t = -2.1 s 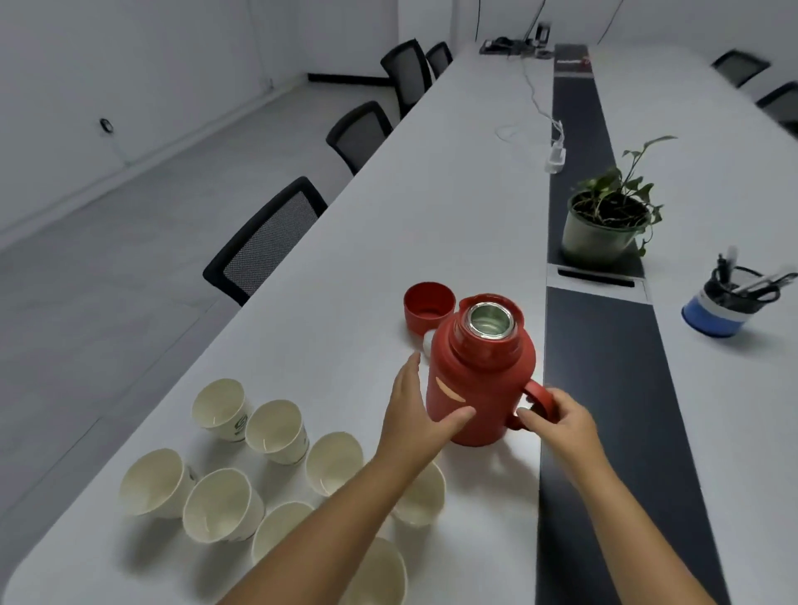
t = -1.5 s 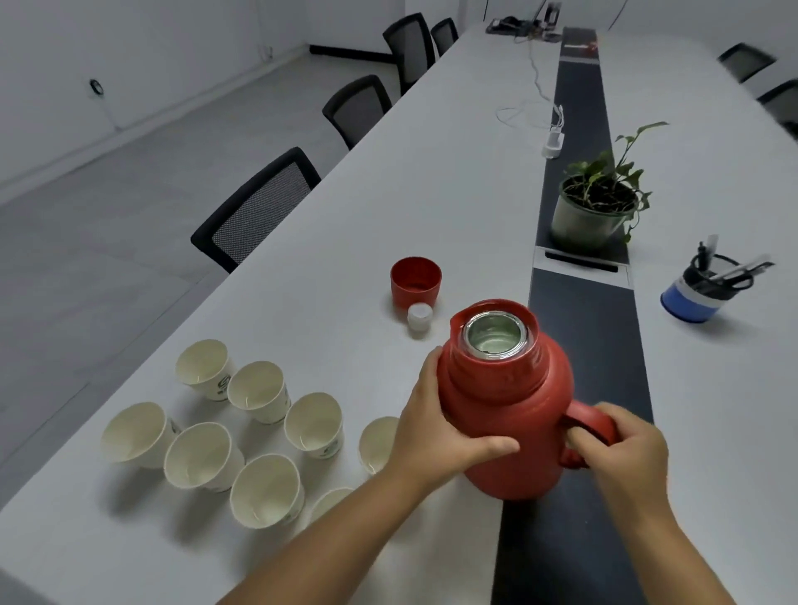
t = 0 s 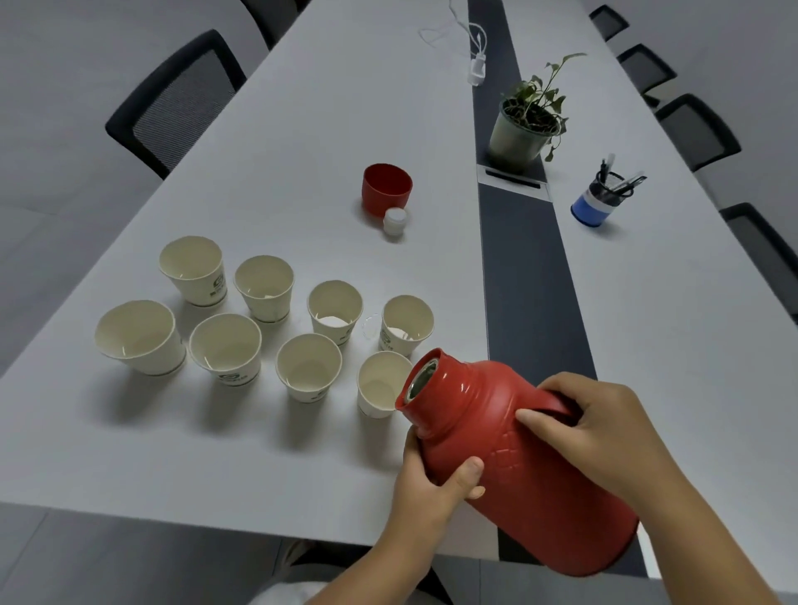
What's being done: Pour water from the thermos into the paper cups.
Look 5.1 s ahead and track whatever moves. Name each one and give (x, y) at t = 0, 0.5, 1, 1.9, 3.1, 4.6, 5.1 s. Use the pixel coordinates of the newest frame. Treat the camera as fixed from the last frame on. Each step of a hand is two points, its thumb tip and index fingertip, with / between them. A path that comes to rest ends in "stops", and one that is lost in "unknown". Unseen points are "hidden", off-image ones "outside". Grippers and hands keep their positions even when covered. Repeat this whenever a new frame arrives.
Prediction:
red thermos: (517, 459) (493, 459) (493, 454) (490, 443) (485, 437) (538, 256) (514, 211)
left hand: (490, 472)/(457, 419) (467, 466)/(446, 420) (464, 453)/(449, 416) (461, 439)/(451, 408) (457, 436)/(448, 408) (545, 278)/(521, 207) (508, 231)/(479, 193)
right hand: (509, 412)/(522, 410) (486, 400)/(496, 395) (478, 385)/(493, 385) (469, 367)/(484, 368) (461, 359)/(481, 360) (540, 304)/(558, 300) (527, 253)/(536, 250)

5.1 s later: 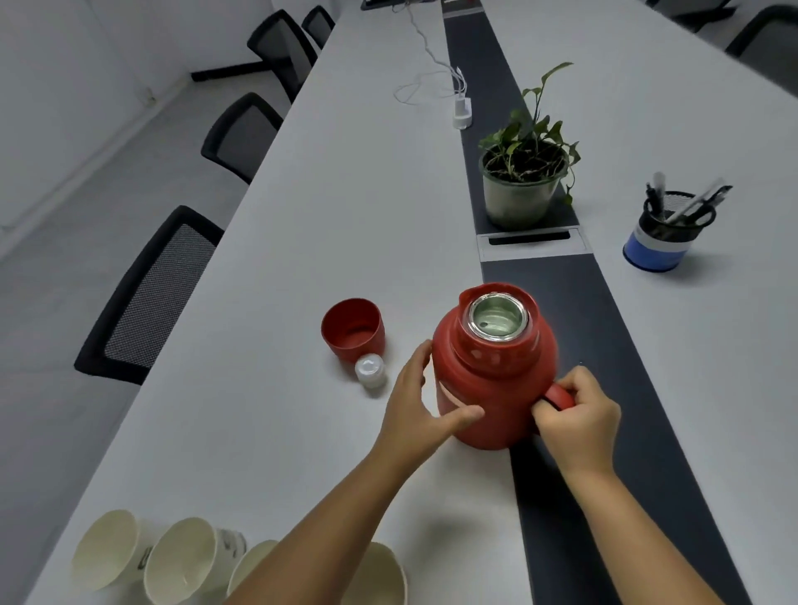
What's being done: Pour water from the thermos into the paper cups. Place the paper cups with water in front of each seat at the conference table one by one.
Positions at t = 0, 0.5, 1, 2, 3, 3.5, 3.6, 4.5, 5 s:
left hand: (489, 409)/(443, 341) (393, 381)/(358, 366) (385, 387)/(362, 370) outside outside unknown
right hand: (544, 403)/(553, 406) (539, 403)/(554, 407) (545, 396)/(558, 399) outside outside unknown

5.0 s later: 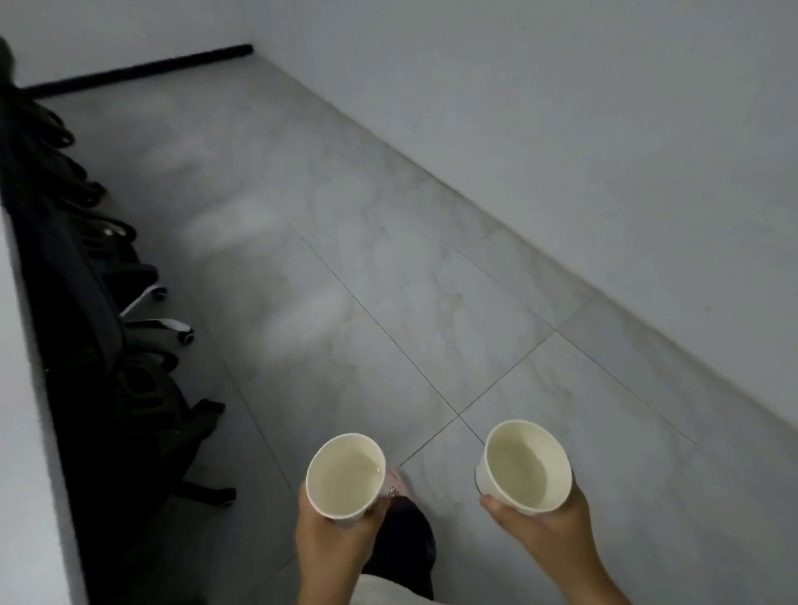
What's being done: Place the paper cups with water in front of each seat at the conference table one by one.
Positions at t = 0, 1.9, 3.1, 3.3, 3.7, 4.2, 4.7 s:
white paper cup: (524, 468) outside outside outside outside outside outside
white paper cup: (345, 478) outside outside outside stops
left hand: (398, 498)/(345, 461) outside outside outside outside outside outside
right hand: (482, 510)/(517, 457) outside outside outside outside outside outside

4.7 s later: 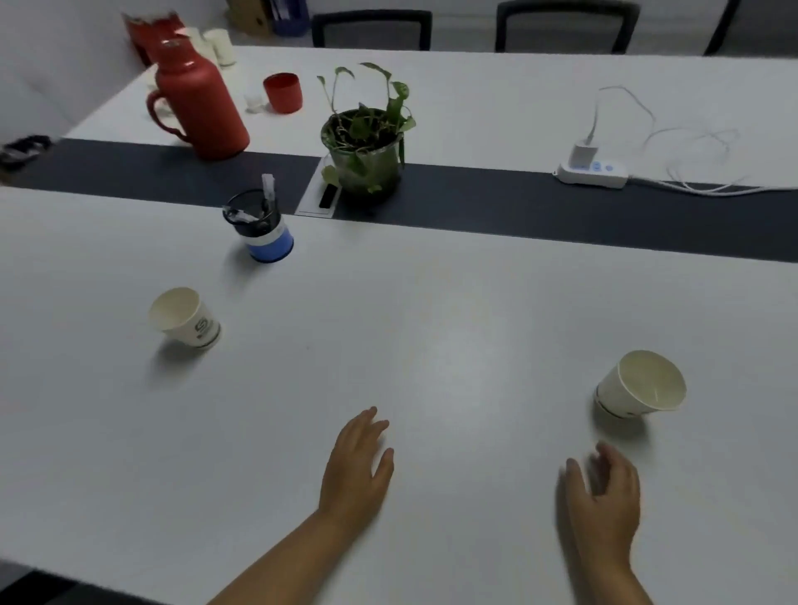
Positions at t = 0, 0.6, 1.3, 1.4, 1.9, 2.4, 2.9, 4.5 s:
white paper cup: hidden hidden hidden hidden hidden hidden outside (149, 40)
white paper cup: hidden hidden hidden hidden hidden hidden outside (126, 47)
left hand: (389, 447)/(388, 422) outside outside outside outside outside outside (157, 86)/(187, 78)
right hand: (563, 458)/(589, 440) outside outside outside outside outside outside (142, 93)/(152, 105)

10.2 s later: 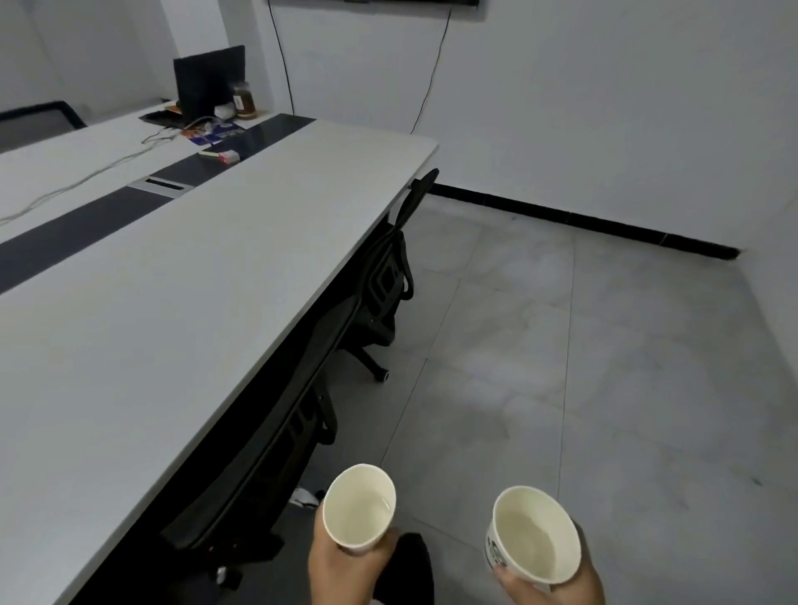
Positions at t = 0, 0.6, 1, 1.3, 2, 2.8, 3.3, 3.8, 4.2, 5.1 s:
white paper cup: hidden (354, 264) (261, 265) (126, 297) (36, 335) (51, 330) (60, 327) (60, 327) (60, 327) hidden
white paper cup: hidden (413, 198) (321, 172) (237, 179) (202, 194) (282, 147) (280, 149) (278, 151) (280, 156) hidden

